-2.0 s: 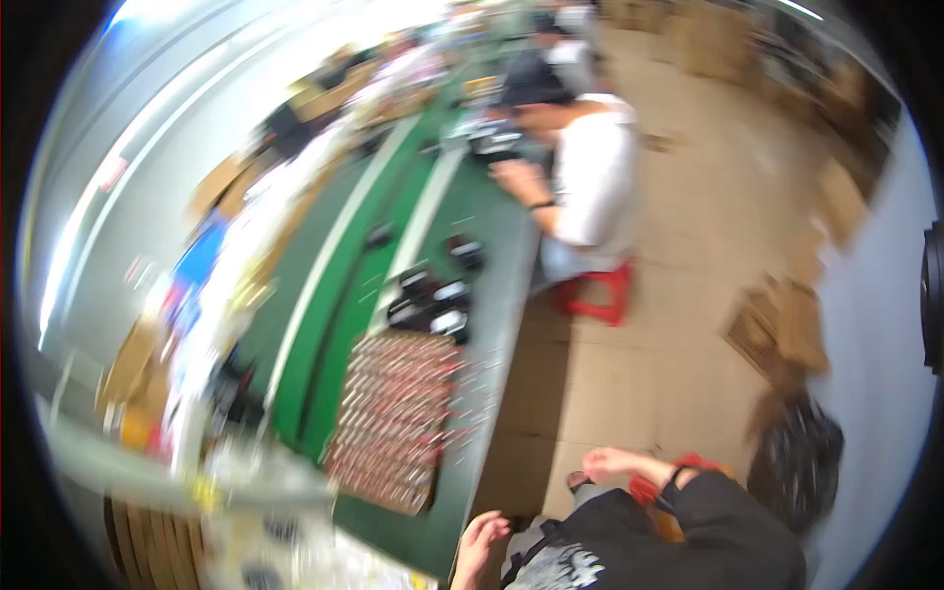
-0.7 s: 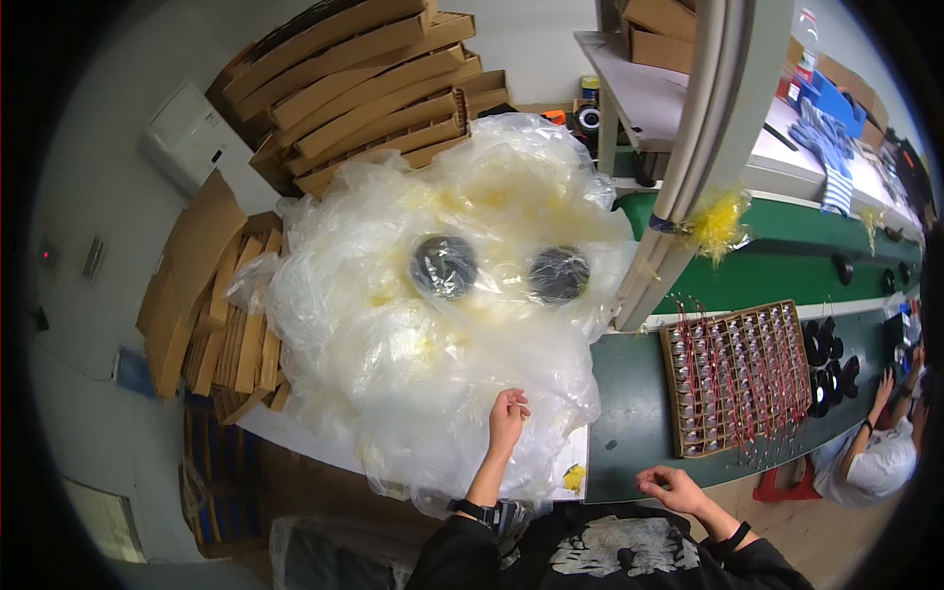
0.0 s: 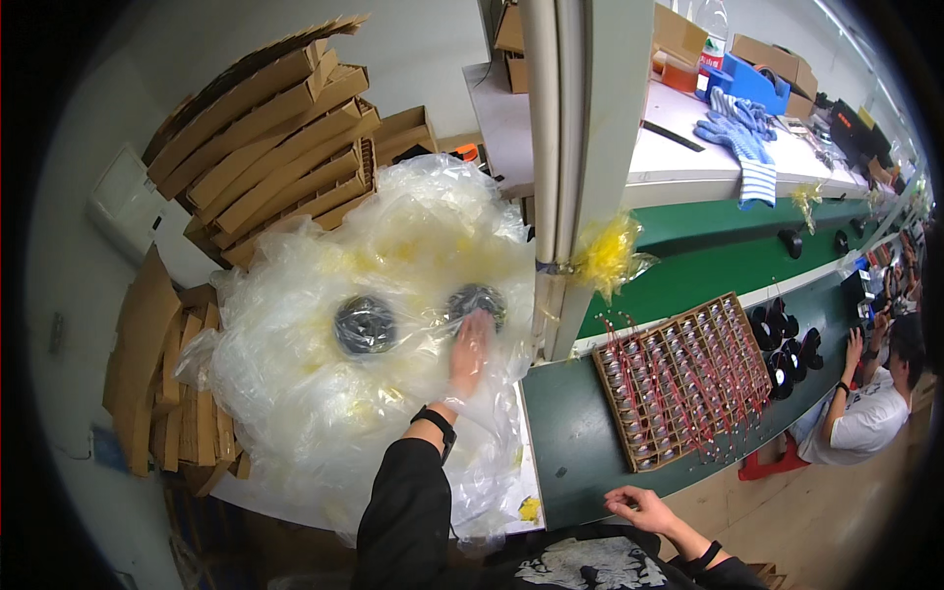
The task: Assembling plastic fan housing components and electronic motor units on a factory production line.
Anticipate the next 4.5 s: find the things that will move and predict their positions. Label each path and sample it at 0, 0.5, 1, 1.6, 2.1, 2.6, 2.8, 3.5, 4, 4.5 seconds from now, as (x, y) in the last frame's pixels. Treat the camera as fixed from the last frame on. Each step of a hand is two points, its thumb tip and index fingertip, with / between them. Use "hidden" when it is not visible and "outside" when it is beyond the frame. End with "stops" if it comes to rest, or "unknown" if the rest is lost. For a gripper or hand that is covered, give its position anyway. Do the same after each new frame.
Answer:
black plastic housing half with grille: (476, 307) (469, 335) (341, 540) (353, 581) (581, 505) (694, 462) (701, 459) (753, 482) (730, 476) (558, 477)
black notched plastic housing half: (469, 313) (473, 326) (467, 425) (388, 572) (517, 481) (589, 466) (592, 465) (581, 480) (569, 447) (509, 463)
clear plastic bag: (475, 369) (476, 380) (467, 449) (482, 452) hidden hidden hidden hidden hidden hidden
strip of clear yellowish tape: hidden hidden hidden hidden (555, 479) (620, 459) (622, 455) (638, 472) (620, 452) (612, 468)
left hand: (482, 341)/(487, 316) (489, 355)/(486, 341) (494, 448)/(479, 431) (382, 588)/(394, 587) (486, 503)/(512, 470) (563, 467)/(577, 464) (567, 465)/(579, 463) (547, 473)/(586, 464) (566, 466)/(564, 457) (540, 499)/(528, 474)
right hand: (612, 506)/(608, 497) (592, 495)/(588, 484) (504, 373)/(505, 373) (536, 365)/(540, 362) (582, 469)/(551, 443) (644, 478)/(651, 462) (647, 473)/(654, 462) (652, 487)/(669, 475) (638, 469)/(647, 470) (646, 459)/(665, 474)

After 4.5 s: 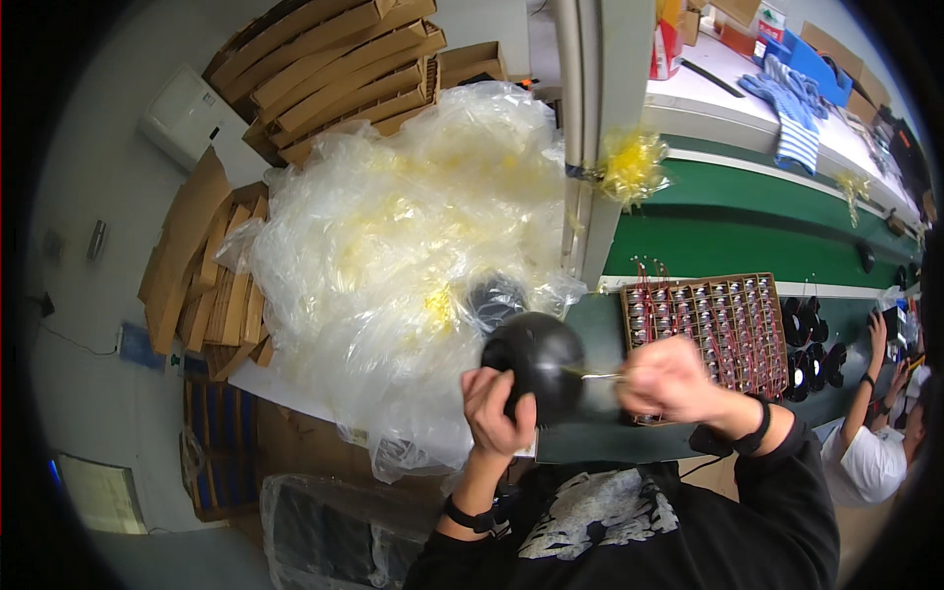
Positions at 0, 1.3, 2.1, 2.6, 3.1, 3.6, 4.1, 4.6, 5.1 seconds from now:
black plastic housing half with grille: (537, 366) (572, 369) (600, 431) (567, 423) (569, 438) (580, 435) (567, 431) (610, 424) (623, 425)
black notched plastic housing half: (503, 358) (508, 385) stops
small metal motor with red wires: hidden hidden hidden hidden hidden (638, 413) (652, 412) (648, 440) (641, 430)
left hand: (522, 400)/(519, 375) (528, 376)/(543, 368) (589, 406)/(612, 401) (528, 389)/(586, 398) (532, 409)/(578, 410) (549, 403)/(592, 413) (535, 401)/(580, 407) (578, 387)/(628, 403) (588, 396)/(636, 412)
right hand: (632, 374)/(650, 400) (597, 374)/(589, 365) (641, 390)/(616, 422) (692, 358)/(693, 356) (643, 413)/(645, 411) (647, 423)/(647, 420) (663, 413)/(664, 407) (672, 431)/(671, 429) (664, 424)/(665, 401)

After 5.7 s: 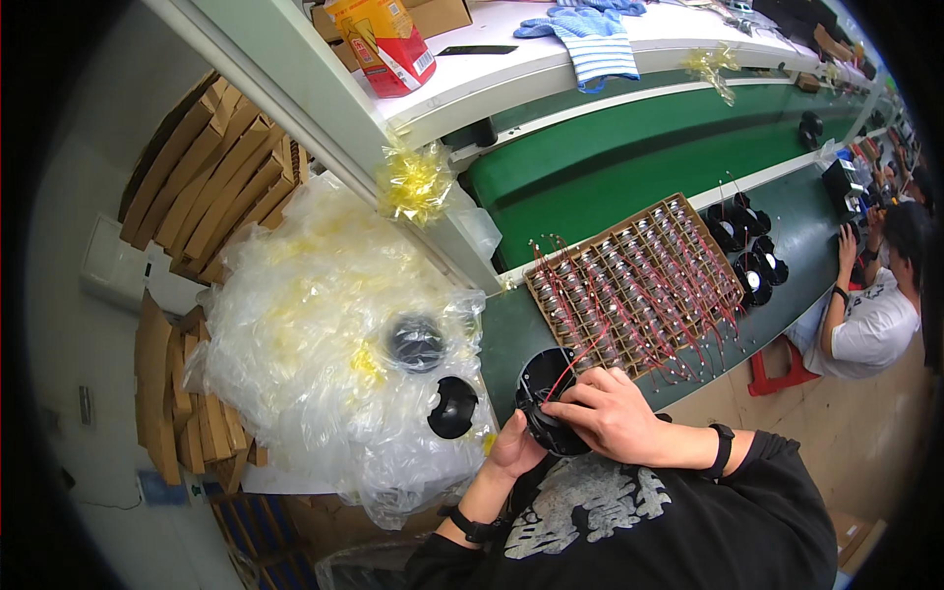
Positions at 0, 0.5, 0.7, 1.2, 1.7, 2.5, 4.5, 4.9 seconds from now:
black plastic housing half with grille: (555, 401) (567, 400) (570, 401) (562, 407) (551, 406) (553, 404) (795, 253) (791, 238)
black notched plastic housing half: (453, 407) (453, 407) (453, 407) (453, 407) (453, 407) (453, 407) (454, 402) (475, 397)
small metal motor with red wires: (558, 414) (554, 412) (553, 411) (549, 408) (543, 407) (550, 405) (794, 267) hidden
left hand: (513, 411)/(556, 392) (527, 402)/(561, 385) (528, 402)/(565, 385) (515, 408)/(562, 379) (503, 409)/(552, 377) (506, 401)/(555, 373) (470, 419)/(441, 407) (487, 411)/(476, 408)
right hand: (575, 423)/(553, 407) (588, 414)/(568, 401) (587, 399)/(570, 386) (571, 424)/(542, 391) (568, 421)/(540, 391) (567, 423)/(553, 388) (796, 282)/(792, 287) (822, 279)/(820, 275)

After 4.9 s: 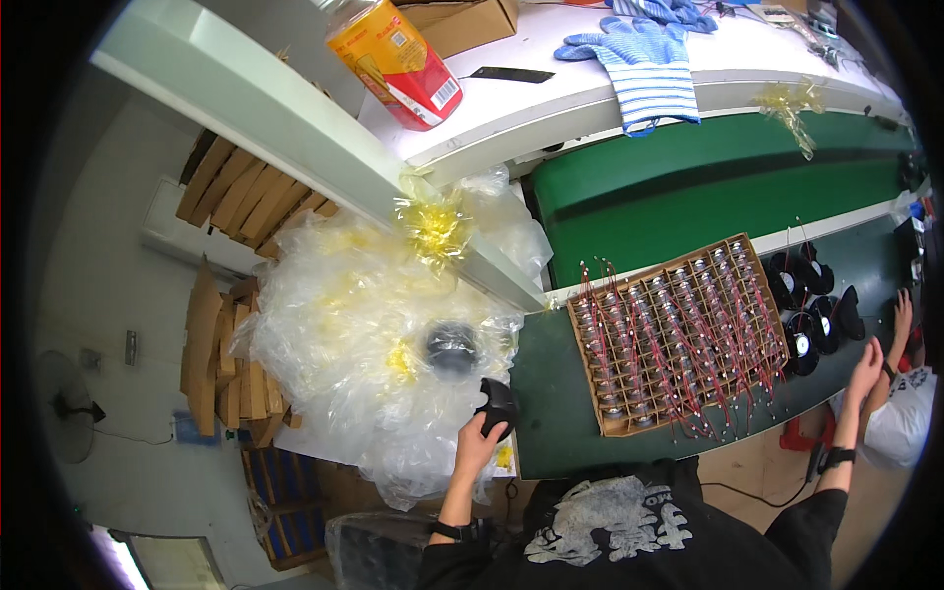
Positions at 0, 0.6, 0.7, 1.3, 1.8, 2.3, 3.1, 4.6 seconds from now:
black notched plastic housing half: (499, 409) (549, 437) (558, 429) (565, 434) (573, 432) (578, 446) (533, 455) (521, 394)
strip of clear yellowish tape: hidden hidden hidden (549, 435) (547, 426) (543, 453) (510, 466) (489, 399)
left hand: (506, 423)/(498, 418) (549, 460)/(546, 445) (527, 475)/(504, 440) (540, 451)/(518, 407) (544, 444)/(521, 399) (534, 455)/(542, 444) (512, 470)/(487, 465) (479, 421)/(470, 414)
right hand: (882, 353)/(882, 347) (583, 480)/(589, 405) (594, 476)/(615, 384) (634, 408)/(607, 388) (648, 390)/(596, 399) (644, 418)/(599, 385) (598, 447)/(582, 392) (588, 373)/(555, 357)

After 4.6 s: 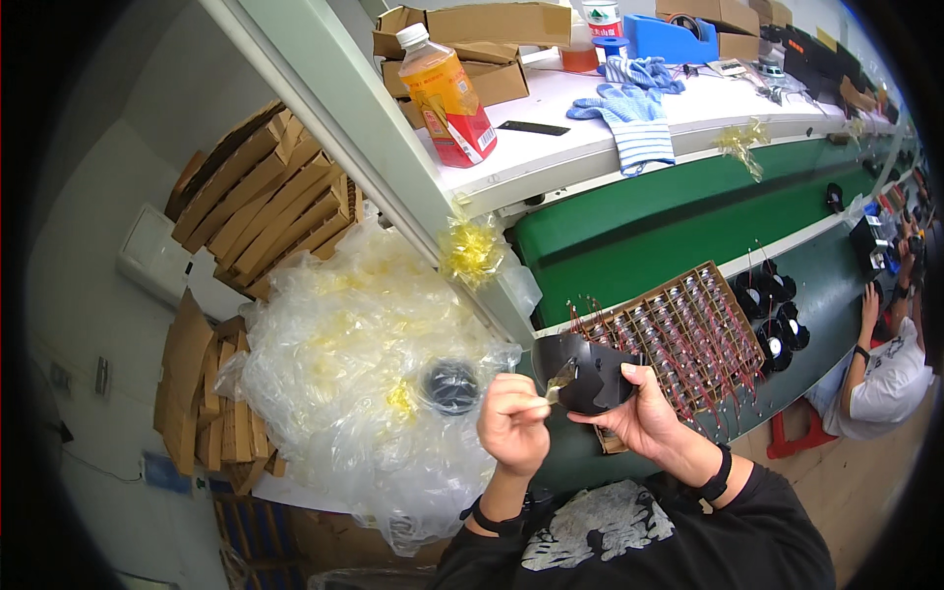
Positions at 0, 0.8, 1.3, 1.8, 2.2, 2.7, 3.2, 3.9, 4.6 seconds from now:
black notched plastic housing half: (587, 375) (615, 291) (634, 239) (640, 240) (612, 258) stops
round black plastic housing: (450, 388) (450, 388) (450, 388) (450, 388) (450, 388) (450, 388) (450, 388) (478, 397) (474, 425)
clear plastic bag: (440, 426) (440, 426) (440, 426) (440, 426) (453, 425) (447, 433) (430, 424) (455, 424) (476, 435)
strip of clear yellowish tape: (559, 383) (465, 260) hidden hidden hidden hidden hidden hidden hidden
left hand: (555, 404)/(538, 404) (480, 279)/(454, 265) (459, 298)/(408, 278) (457, 432)/(447, 435) (451, 468)/(453, 476) (457, 467)/(464, 454) (442, 440)/(437, 433) (487, 429)/(474, 416) (483, 445)/(433, 422)
right hand: (623, 363)/(586, 361) (643, 318)/(627, 314) (660, 233)/(643, 249) (667, 247)/(650, 259) (613, 381)/(604, 385) (486, 449)/(476, 427) (457, 385)/(459, 390) (455, 420)/(464, 428) (502, 401)/(468, 375)

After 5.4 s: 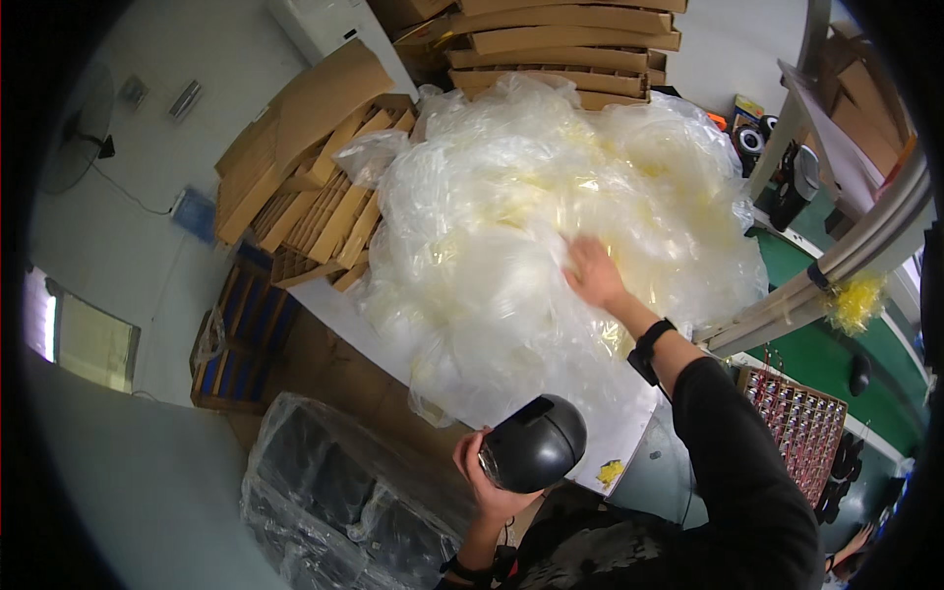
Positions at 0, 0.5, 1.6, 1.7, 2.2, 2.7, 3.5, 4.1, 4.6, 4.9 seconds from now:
round black plastic housing: (533, 444) (573, 469) (782, 468) (774, 473) (776, 472) (769, 480) (727, 411) (627, 412) (725, 509) (755, 532)
clear plastic bag: (538, 302) (574, 312) stops
strip of clear yellowish tape: hidden hidden (765, 468) (763, 470) (778, 478) (791, 488) (743, 432) (855, 323) hidden hidden
left hand: (553, 474)/(477, 434) (572, 490)/(522, 471) (755, 462)/(761, 442) (760, 461)/(767, 441) (766, 448)/(761, 421) (755, 449)/(752, 426) (736, 413)/(719, 376) (641, 426)/(617, 393) (712, 523)/(709, 458) (751, 498)/(754, 459)
right hand: (570, 274)/(563, 242) (608, 268)/(608, 245) (786, 491)/(786, 461) (785, 492)/(781, 461) (769, 517)/(792, 501) (775, 516)/(796, 495) (742, 446)/(743, 455) (855, 337)/(854, 350) (757, 550)/(778, 478) (742, 564)/(771, 510)

